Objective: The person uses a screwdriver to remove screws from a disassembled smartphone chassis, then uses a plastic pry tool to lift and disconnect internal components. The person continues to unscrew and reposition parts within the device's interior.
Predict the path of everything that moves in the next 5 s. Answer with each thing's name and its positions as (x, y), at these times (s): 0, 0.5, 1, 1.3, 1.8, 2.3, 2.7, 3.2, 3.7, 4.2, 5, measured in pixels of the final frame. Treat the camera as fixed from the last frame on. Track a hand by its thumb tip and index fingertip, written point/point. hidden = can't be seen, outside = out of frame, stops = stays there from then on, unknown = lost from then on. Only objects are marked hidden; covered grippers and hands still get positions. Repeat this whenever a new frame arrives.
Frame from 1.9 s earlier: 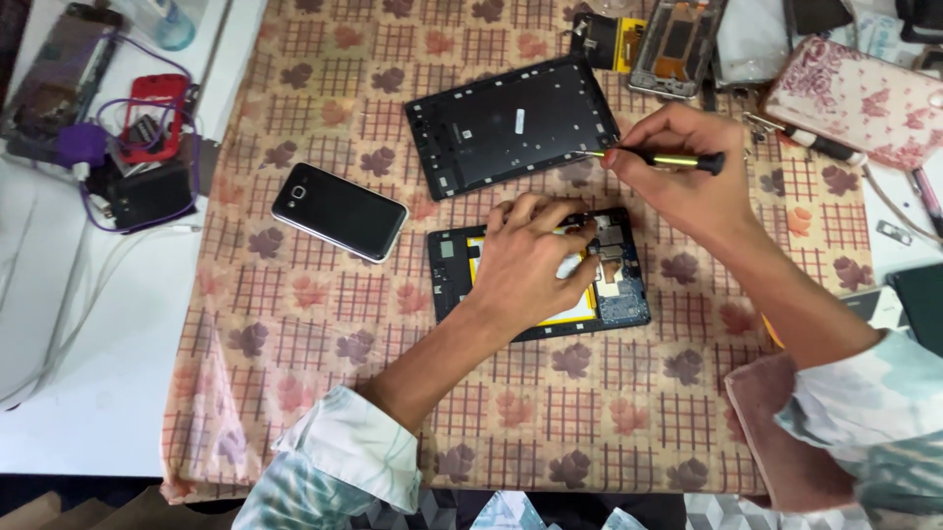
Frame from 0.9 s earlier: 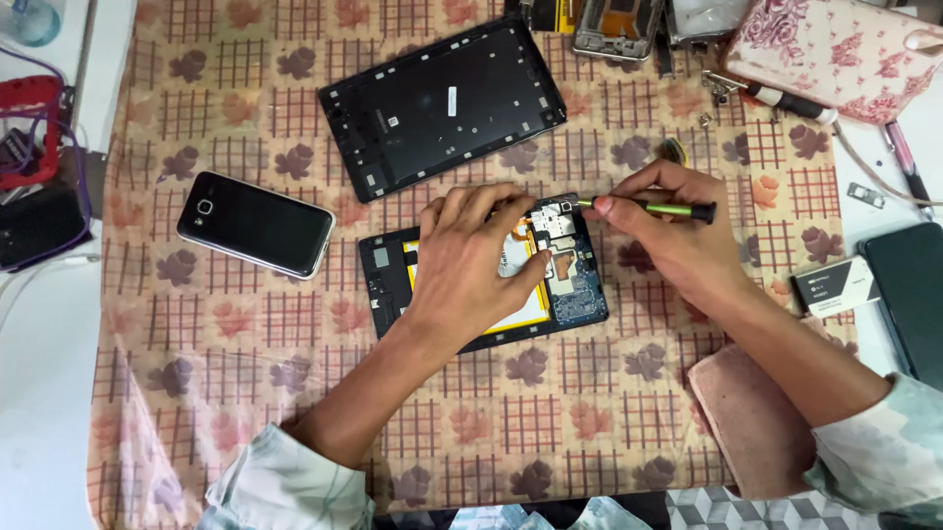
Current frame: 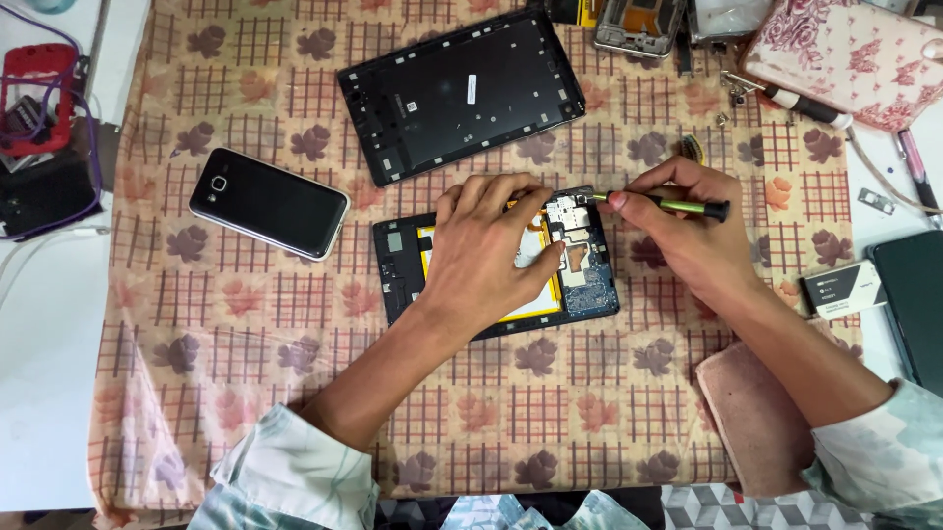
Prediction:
black and green precision screwdriver: (659, 203) (656, 201) (654, 206) (647, 212) (652, 216) (650, 220) (649, 233) (642, 237) (639, 230) (664, 185) (645, 143)
left hand: (554, 249)/(542, 196) (555, 250)/(543, 195) (560, 245)/(558, 190) (563, 243)/(554, 227) (559, 244)/(548, 236) (551, 244)/(550, 234) (553, 248)/(556, 236) (560, 255)/(559, 244) (562, 258)/(559, 241) (559, 244)/(557, 211) (553, 244)/(552, 215)
right hand: (620, 199)/(625, 197) (621, 195)/(626, 198) (626, 200)/(622, 200) (624, 210)/(621, 209) (623, 215)/(622, 212) (615, 227)/(619, 217) (611, 245)/(632, 213) (616, 257)/(690, 229) (617, 249)/(697, 213) (637, 205)/(722, 153) (621, 174)/(702, 106)

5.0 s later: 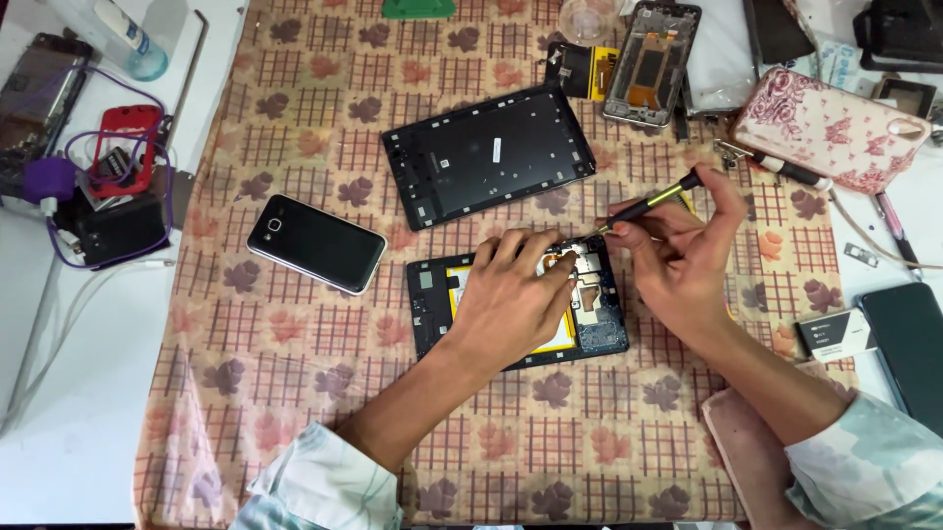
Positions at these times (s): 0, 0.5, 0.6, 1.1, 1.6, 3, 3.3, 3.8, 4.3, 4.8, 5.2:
black and green precision screwdriver: (645, 203) (643, 204) (643, 204) (643, 209) (625, 216) (593, 212) (596, 209) (577, 224) (592, 212) stops
right hand: (626, 228)/(691, 175) (625, 223)/(687, 176) (625, 223)/(687, 178) (624, 228)/(683, 185) (615, 231)/(655, 193) (585, 235)/(628, 200) (589, 230)/(628, 190) (580, 239)/(611, 209) (583, 236)/(628, 202) (585, 236)/(630, 197) (583, 230)/(633, 191)

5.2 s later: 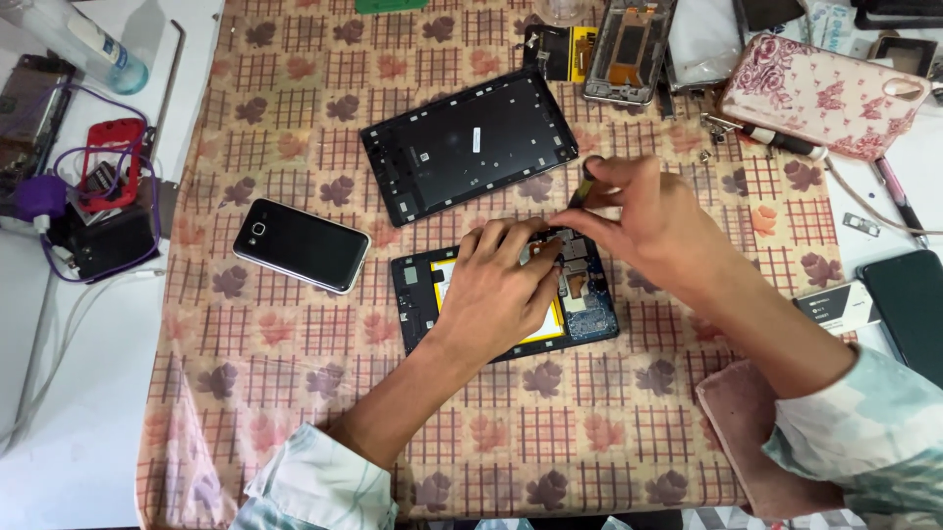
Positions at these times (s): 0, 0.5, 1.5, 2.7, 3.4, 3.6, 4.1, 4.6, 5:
black and green precision screwdriver: (581, 194) (565, 196) (576, 184) (571, 195) (565, 193) (566, 194) (568, 195) (563, 204) (561, 201)
right hand: (566, 215)/(613, 172) (569, 218)/(600, 182) (573, 213)/(614, 159) (566, 220)/(607, 164) (572, 212)/(594, 165) (575, 216)/(602, 167) (570, 220)/(601, 171) (568, 221)/(589, 177) (571, 214)/(588, 177)

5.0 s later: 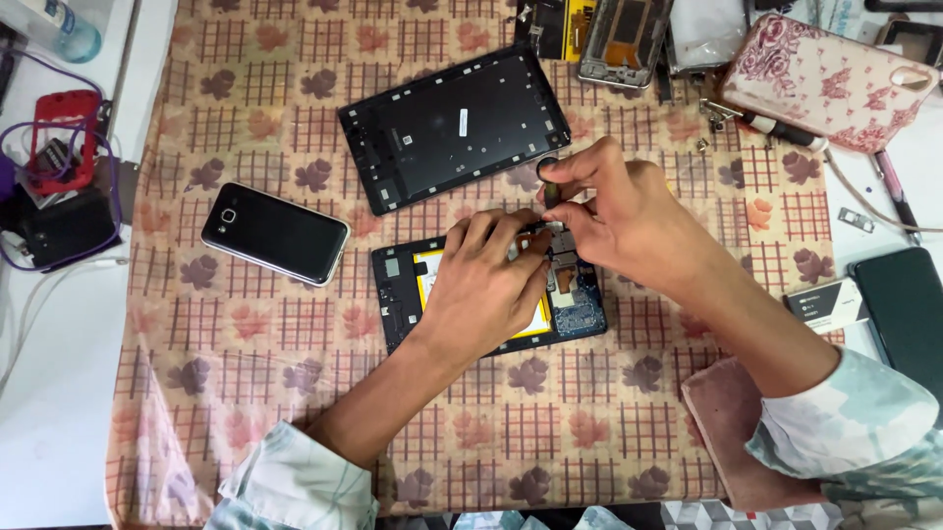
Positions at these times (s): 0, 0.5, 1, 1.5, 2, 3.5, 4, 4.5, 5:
black and green precision screwdriver: (553, 193) (555, 193) (555, 192) (555, 190) (554, 187) (557, 183) (572, 173) (632, 168) (599, 173)
left hand: (541, 272)/(541, 241) (542, 274)/(544, 244) (541, 271)/(544, 242) (542, 272)/(540, 235) (542, 270)/(531, 229) (542, 269)/(534, 231) (547, 272)/(535, 226) (572, 297)/(532, 219) (568, 292)/(525, 215)
right hand: (563, 206)/(581, 168) (559, 206)/(579, 162) (564, 215)/(562, 169) (561, 207)/(586, 157) (565, 204)/(583, 161) (544, 212)/(573, 164) (560, 194)/(606, 132) (616, 175)/(605, 114) (604, 174)/(623, 105)

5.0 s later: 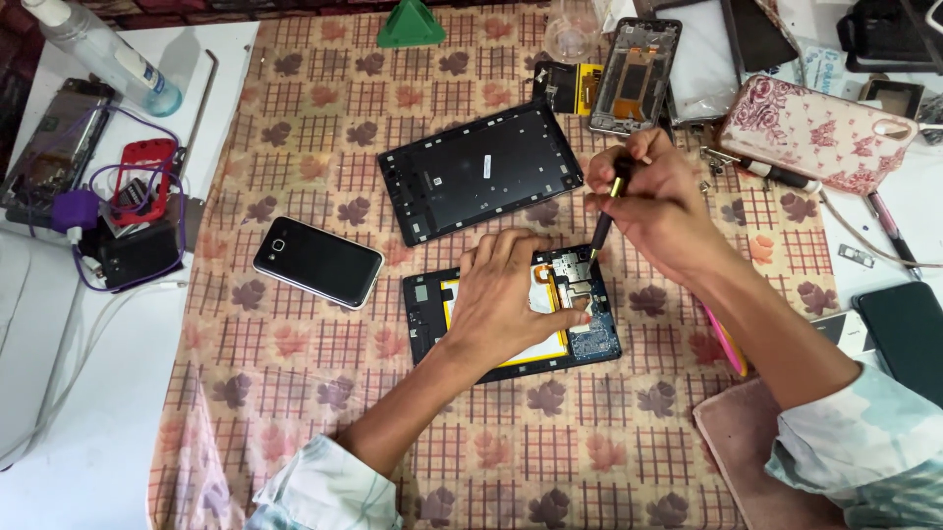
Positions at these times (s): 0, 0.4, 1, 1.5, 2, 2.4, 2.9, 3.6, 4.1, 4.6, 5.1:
black and green precision screwdriver: (609, 209) (595, 195) (583, 245) (592, 239) (601, 233) (622, 223) (624, 222) (604, 218) (555, 135) (551, 141) (567, 166)
opened tablet chassis with yellow-edged battery: (511, 317) (511, 317) (511, 317) (509, 314) (501, 305) (499, 301) (497, 298) (492, 312) stops
left hand: (581, 317)/(541, 246) (546, 276)/(541, 251) (551, 278)/(541, 250) (555, 303)/(533, 253) (558, 280)/(536, 244) (561, 271)/(541, 239) (557, 265)/(540, 242) (538, 256)/(523, 239) (527, 269)/(529, 256) (529, 270)/(533, 256) (532, 262)/(510, 227)
right hand: (613, 209)/(629, 150) (600, 189)/(623, 144) (579, 303)/(571, 244) (592, 335)/(576, 243) (575, 290)/(575, 262) (583, 258)/(570, 241) (583, 257)/(568, 241) (604, 248)/(570, 205) (534, 154)/(545, 132) (535, 149)/(552, 133) (556, 150)/(566, 138)

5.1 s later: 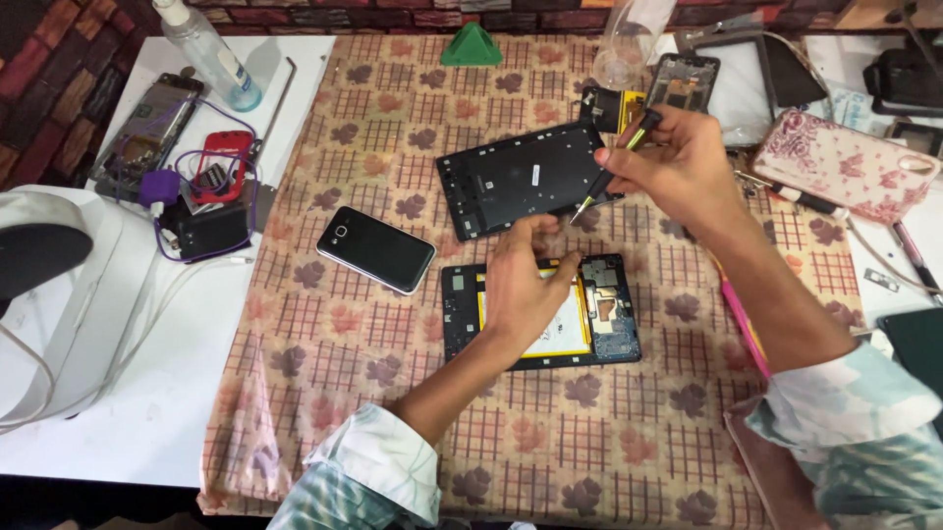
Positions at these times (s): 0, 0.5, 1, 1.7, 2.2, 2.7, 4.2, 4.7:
black and green precision screwdriver: (611, 168) (642, 195) (639, 198) (637, 205) (637, 209) (619, 232) (618, 212) (615, 215)
left hand: (573, 256)/(553, 223) (597, 265)/(589, 240) (588, 259)/(586, 247) (585, 260)/(583, 252) (584, 261)/(582, 253) (580, 259)/(577, 254) (569, 268)/(565, 242) (568, 270)/(565, 244)
right hand: (603, 153)/(612, 142) (642, 175)/(647, 178) (639, 178)/(639, 181) (627, 196)/(649, 196) (623, 203)/(643, 202) (605, 246)/(617, 211) (608, 232)/(625, 174) (605, 236)/(622, 176)

